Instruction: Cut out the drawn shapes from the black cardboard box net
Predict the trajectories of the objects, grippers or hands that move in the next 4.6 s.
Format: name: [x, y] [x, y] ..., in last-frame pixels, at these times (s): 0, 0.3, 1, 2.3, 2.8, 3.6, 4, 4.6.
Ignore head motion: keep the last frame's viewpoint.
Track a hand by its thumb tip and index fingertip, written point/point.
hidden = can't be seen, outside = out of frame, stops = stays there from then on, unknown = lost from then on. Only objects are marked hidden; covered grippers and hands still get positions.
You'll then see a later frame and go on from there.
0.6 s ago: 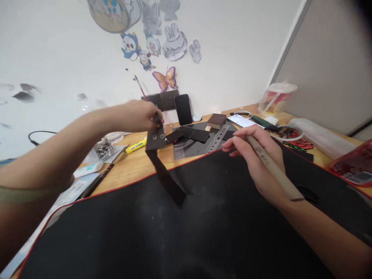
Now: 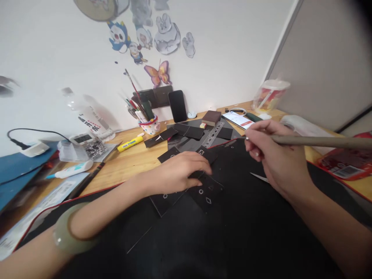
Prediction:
gray pen-style craft knife: [311, 142] [252, 181] [244, 179] [251, 192] [253, 193] [254, 192] [252, 190] [254, 198]
left hand: [204, 186]/[215, 178] [203, 215]/[209, 211] [202, 206]/[209, 205] [202, 209]/[207, 211] [202, 210]/[205, 215] [202, 208]/[210, 208] [201, 207]/[210, 207] [199, 218]/[209, 208]
right hand: [245, 133]/[246, 139] [215, 185]/[222, 190] [212, 187]/[221, 190] [212, 188]/[222, 195] [216, 191]/[224, 195] [217, 193]/[226, 197] [215, 192]/[225, 197] [213, 196]/[221, 201]

